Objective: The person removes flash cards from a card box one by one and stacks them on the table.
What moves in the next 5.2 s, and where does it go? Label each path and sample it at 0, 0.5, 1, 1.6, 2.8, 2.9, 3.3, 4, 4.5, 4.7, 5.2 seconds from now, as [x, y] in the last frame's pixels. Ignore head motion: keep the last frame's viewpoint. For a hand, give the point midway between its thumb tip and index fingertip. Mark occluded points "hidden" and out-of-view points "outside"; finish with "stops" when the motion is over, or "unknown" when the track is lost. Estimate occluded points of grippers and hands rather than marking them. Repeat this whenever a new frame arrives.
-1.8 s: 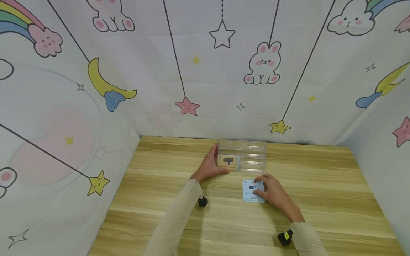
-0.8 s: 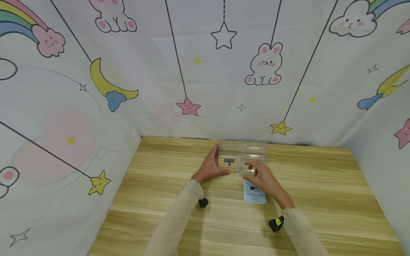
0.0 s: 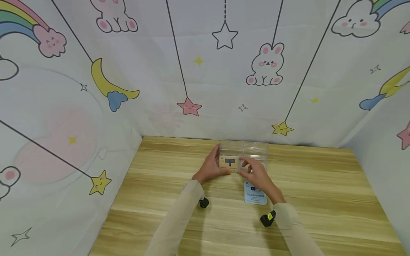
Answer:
orange flash card with a blackboard picture: [229, 164] [229, 164] [229, 164] [230, 161] [245, 169] [247, 172] [252, 179] [255, 189] [255, 191] stops
right hand: [234, 164] [234, 164] [230, 165] [230, 161] [242, 165] [244, 168] [249, 174] [253, 183] [253, 185] stops

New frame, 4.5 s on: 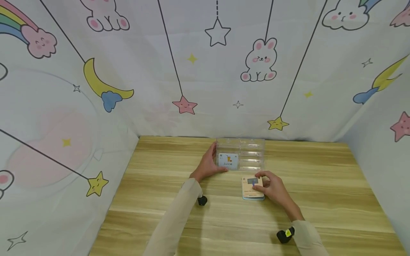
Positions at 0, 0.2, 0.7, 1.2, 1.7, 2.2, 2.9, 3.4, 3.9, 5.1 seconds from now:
right hand: [250, 180] [250, 181] [249, 183] [249, 183] [250, 182] [249, 179] [234, 162] [232, 161] [231, 161] [228, 155]

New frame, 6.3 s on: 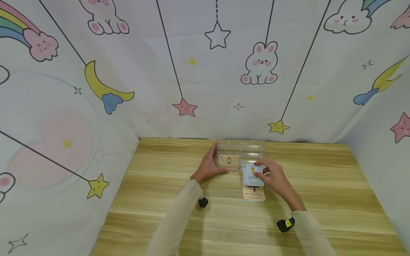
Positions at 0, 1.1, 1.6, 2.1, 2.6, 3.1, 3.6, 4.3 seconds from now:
blue juice flash card: [253, 175] [253, 188] [252, 190] stops
right hand: [250, 169] [251, 181] [250, 184] [250, 184] [250, 183] [242, 170] [233, 163] [232, 162]

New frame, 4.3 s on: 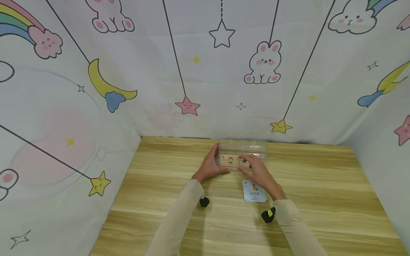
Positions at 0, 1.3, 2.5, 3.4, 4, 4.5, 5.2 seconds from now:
orange flash card with a child picture: [230, 161] [228, 162] [241, 162] [256, 180] [256, 188] stops
right hand: [234, 162] [228, 162] [238, 157] [252, 172] [252, 180] [252, 181] [251, 184]

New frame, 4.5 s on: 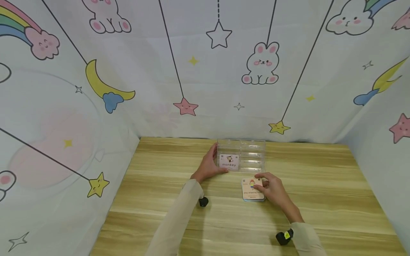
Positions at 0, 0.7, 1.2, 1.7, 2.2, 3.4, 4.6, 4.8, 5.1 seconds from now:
pink monkey flash card: [229, 162] [229, 162] [229, 162] [229, 162] [229, 162] [228, 163] [234, 163] [238, 166] [244, 171]
right hand: [250, 181] [249, 183] [250, 183] [250, 180] [242, 168] [228, 163] [231, 159] [235, 161] [241, 166]

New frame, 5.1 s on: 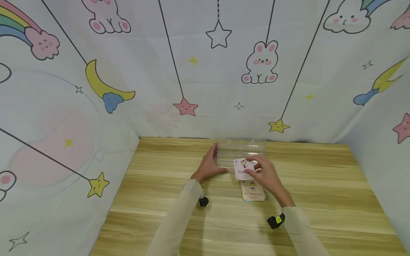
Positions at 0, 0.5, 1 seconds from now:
pink monkey flash card: [244, 169] [250, 180] [252, 187]
right hand: [241, 164] [247, 175] [249, 181]

